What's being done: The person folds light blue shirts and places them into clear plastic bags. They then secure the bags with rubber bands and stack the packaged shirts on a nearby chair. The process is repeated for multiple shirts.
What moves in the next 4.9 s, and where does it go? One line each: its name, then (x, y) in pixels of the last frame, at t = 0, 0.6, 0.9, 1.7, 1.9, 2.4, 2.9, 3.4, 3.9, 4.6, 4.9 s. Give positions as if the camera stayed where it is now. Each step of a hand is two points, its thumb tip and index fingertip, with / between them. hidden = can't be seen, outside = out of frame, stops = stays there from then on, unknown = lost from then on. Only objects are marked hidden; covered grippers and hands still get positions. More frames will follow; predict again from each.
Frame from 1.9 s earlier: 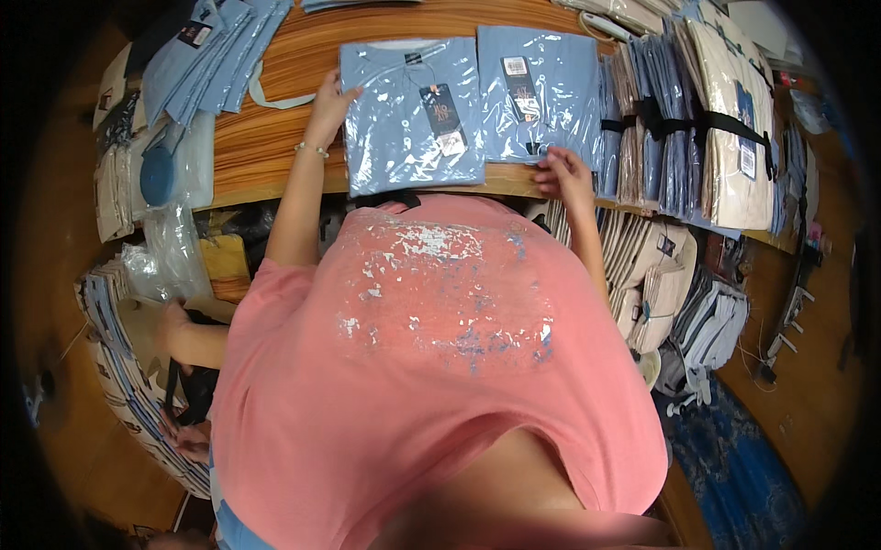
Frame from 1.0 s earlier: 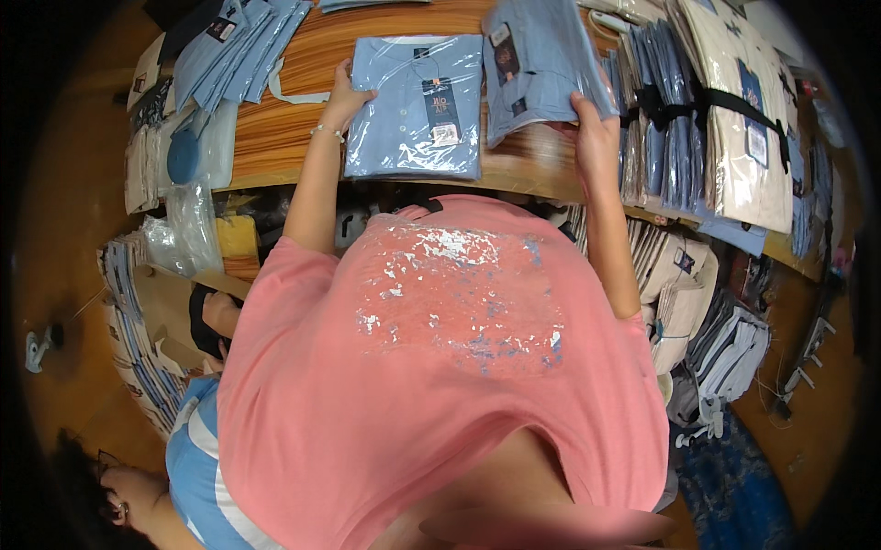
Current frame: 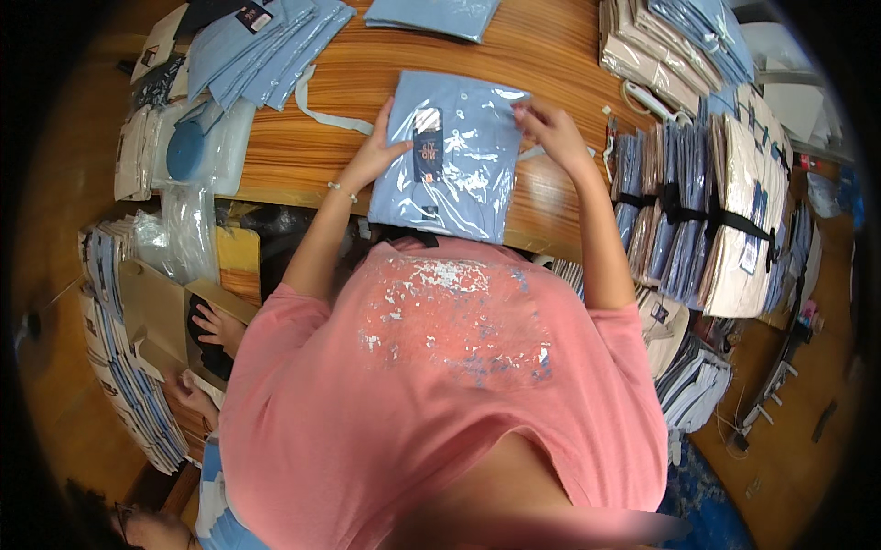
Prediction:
bagged light blue shirt: (432, 14) (462, 17) (464, 30) (468, 77) (446, 112) (453, 151) (449, 152) (449, 152) (449, 152) hidden hidden
bagged light blue shirt: hidden hidden hidden hidden hidden hidden outside (443, 27) (453, 119) (450, 158) hidden
left hand: (412, 143)/(390, 99) (402, 83)/(389, 63) (444, 48)/(445, 37) outside (372, 11)/outside (403, 141)/(389, 106) outside outside (370, 25)/outside (394, 155)/(378, 112) (384, 86)/(358, 52)
right hand: (516, 116)/(514, 112) (468, 31)/(459, 17) (370, 29)/(378, 19) outside (550, 15)/(535, 12) (508, 153)/(524, 127) (536, 173)/(553, 154) (577, 172)/(574, 158) (605, 45)/(596, 24) (507, 148)/(530, 125) (508, 119)/(533, 84)

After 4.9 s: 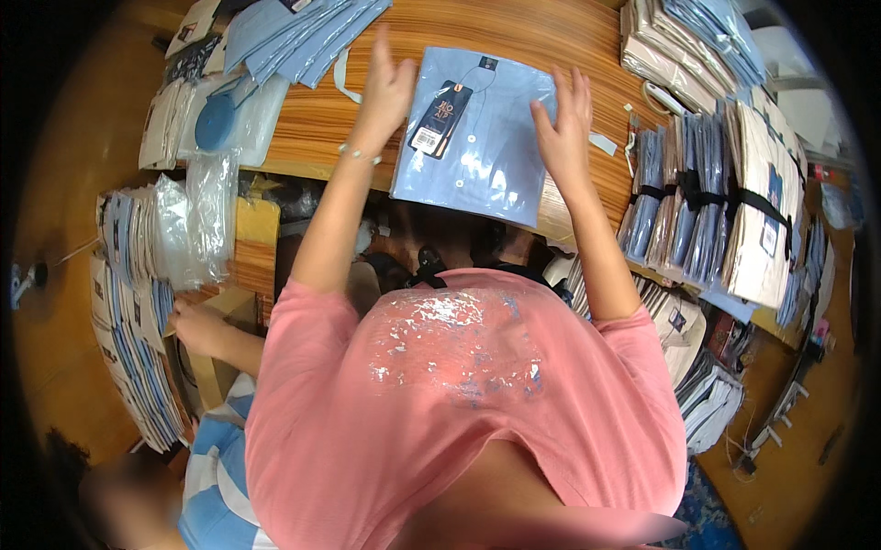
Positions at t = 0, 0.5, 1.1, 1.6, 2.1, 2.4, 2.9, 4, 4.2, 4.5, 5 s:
stack of bagged light blue shirts: (475, 135) (478, 127) (482, 111) (477, 111) (477, 123) (476, 128) (479, 125) (480, 130) stops
left hand: (415, 63)/(392, 32) (484, 66)/(481, 51) (485, 66)/(485, 49) (486, 70)/(486, 53) (486, 72)/(483, 56) (481, 62)/(478, 49) (482, 66)/(471, 48) (482, 63)/(474, 49) (478, 56)/(467, 43) (489, 53)/(475, 39) (475, 83)/(468, 67)
right hand: (533, 101)/(556, 68) (484, 65)/(493, 52) (486, 68)/(492, 56) (486, 70)/(492, 58) (485, 73)/(490, 60) (484, 61)/(493, 50) (488, 69)/(497, 54) (493, 68)/(499, 55) (493, 65)/(512, 50) (509, 64)/(521, 45) (519, 84)/(533, 77)

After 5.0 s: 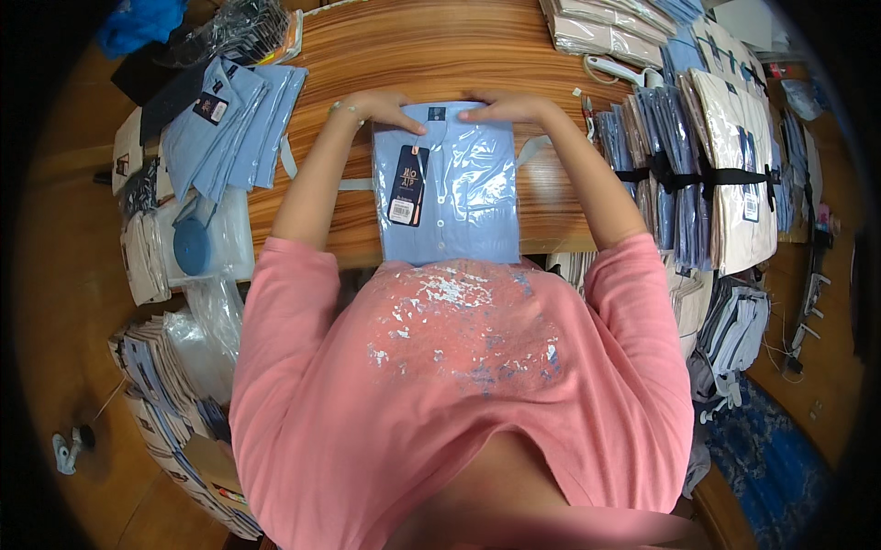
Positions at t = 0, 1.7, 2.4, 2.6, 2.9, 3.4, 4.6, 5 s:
stack of bagged light blue shirts: (445, 181) (445, 207) (450, 182) (450, 182) (450, 182) (446, 182) stops
pale fabric tie strip: (355, 184) (355, 184) (350, 196) (351, 179) (369, 175) (390, 172) (463, 163) (464, 180)
left hand: (423, 128)/(409, 107) (390, 254)/(393, 223) (315, 193)/(311, 201) (311, 184)/(301, 203) (354, 148)/(365, 159) (455, 172)/(450, 163) (470, 177)/(461, 142) (475, 168)/(466, 159)
right hand: (466, 115)/(476, 95) (515, 253)/(517, 206) (549, 159)/(551, 157) (549, 145)/(555, 144) (536, 145)/(539, 151) (449, 167)/(453, 166) (471, 136)/(464, 142) (498, 178)/(498, 171)

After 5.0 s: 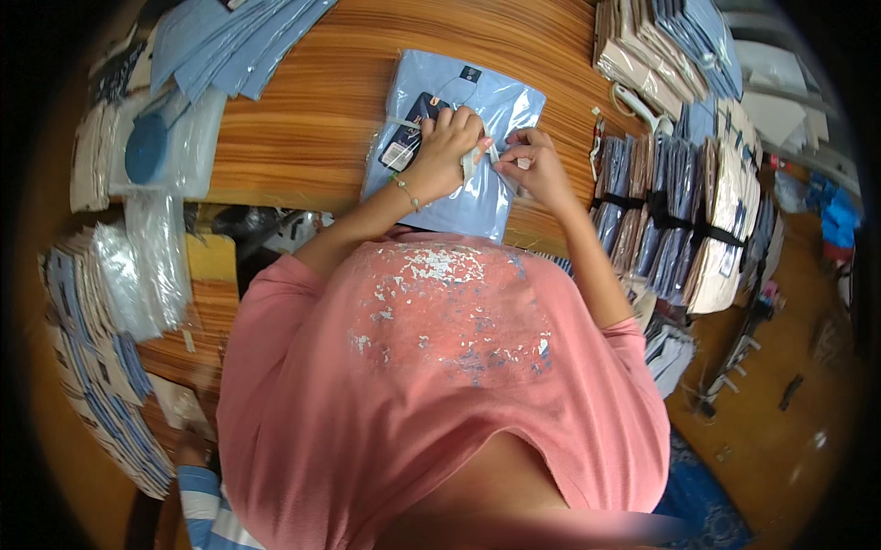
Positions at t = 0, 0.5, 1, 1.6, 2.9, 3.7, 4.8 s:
pale fabric tie strip: (485, 151) (483, 149) (498, 160) (505, 153) (536, 150) (545, 161) (542, 170)
left hand: (486, 143)/(479, 132) (488, 136)/(479, 132) (476, 134)/(467, 133) (473, 102)/(468, 129) (505, 146)/(494, 145) (493, 151)/(498, 148) (488, 184)/(486, 168)
right hand: (503, 160)/(504, 153) (500, 148)/(503, 141) (506, 132)/(497, 149) (511, 153)/(511, 159) (521, 135)/(518, 129) (504, 160)/(504, 148) (572, 144)/(590, 138)

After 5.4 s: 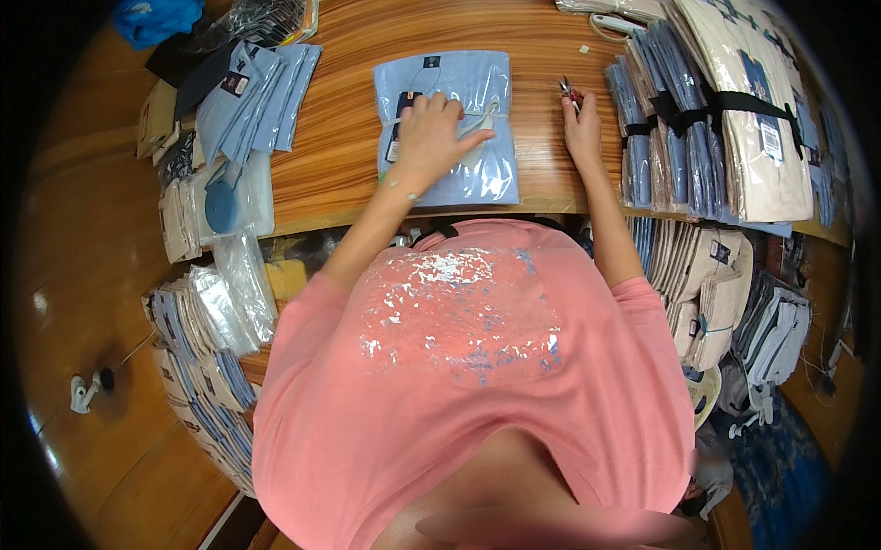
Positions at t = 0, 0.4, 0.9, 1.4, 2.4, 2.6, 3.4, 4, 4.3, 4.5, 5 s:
stack of bagged light blue shirts: (446, 126) (446, 126) (446, 126) (446, 126) (453, 130) (444, 124) (600, 207) hidden hidden hidden (706, 379)
pale fabric tie strip: (479, 117) (465, 118) (450, 118) (457, 122) (457, 122) (457, 122) (557, 236) hidden hidden hidden (700, 385)
red thread snips: (570, 95) (482, 179) (472, 153) (483, 146) (605, 87) hidden hidden hidden hidden hidden hidden
tied bundle of bagged cream shirts: (719, 302) (719, 302) (719, 302) (719, 302) (719, 302) (719, 302) (719, 302) (713, 315) (706, 303) (706, 283) (699, 244)
left hand: (484, 133)/(457, 119) (452, 137)/(439, 141) (462, 156)/(453, 157) (443, 178)/(440, 169) (447, 123)/(427, 78) (383, 97)/(409, 104) (514, 201)/(553, 166) (705, 335)/(693, 324) (707, 304)/(701, 302) (710, 285)/(702, 276) (724, 217)/(715, 199)
right hand: (566, 98)/(574, 96) (484, 146)/(471, 159) (476, 134)/(468, 154) (492, 128)/(481, 138) (531, 117)/(540, 111) (482, 106)/(470, 117) (619, 278)/(627, 248) unknown

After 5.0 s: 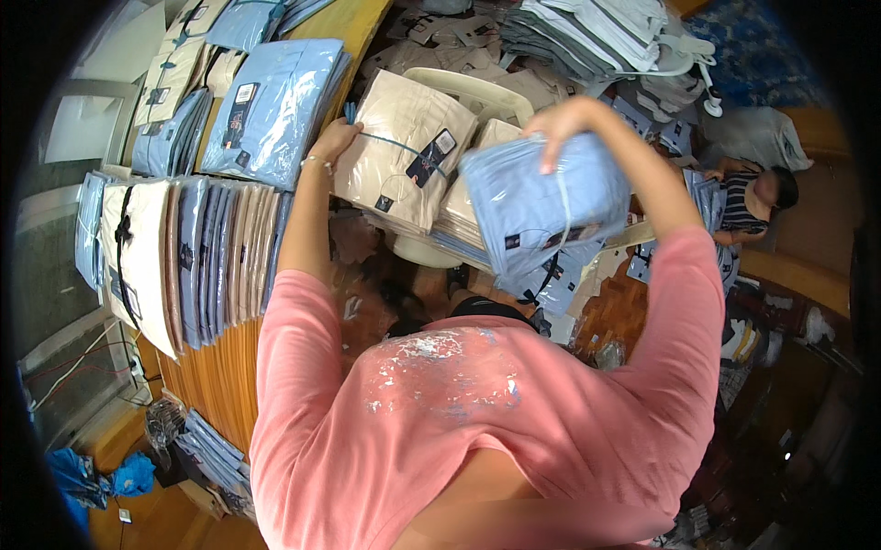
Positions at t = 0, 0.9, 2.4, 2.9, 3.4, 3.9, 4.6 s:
stack of bagged light blue shirts: (546, 203) (511, 163) stops
pale fabric tie strip: (564, 206) (510, 158) (510, 158) (510, 158) (510, 158) (510, 158) hidden
tied bundle of bagged cream shirts: (403, 148) (406, 132) (391, 119) (392, 113) (412, 134) stops
left hand: (360, 123)/(349, 125) (412, 142)/(409, 114) (377, 103)/(364, 99) (388, 91)/(375, 80) (410, 272)/(414, 254) (333, 378)/(329, 374) (354, 428)/(355, 423)
right hand: (554, 176)/(525, 155) (547, 176)/(562, 161) (529, 183)/(546, 178) (540, 206)/(534, 199) (503, 320)/(506, 313) (481, 292)/(487, 285) (382, 354)/(380, 338)

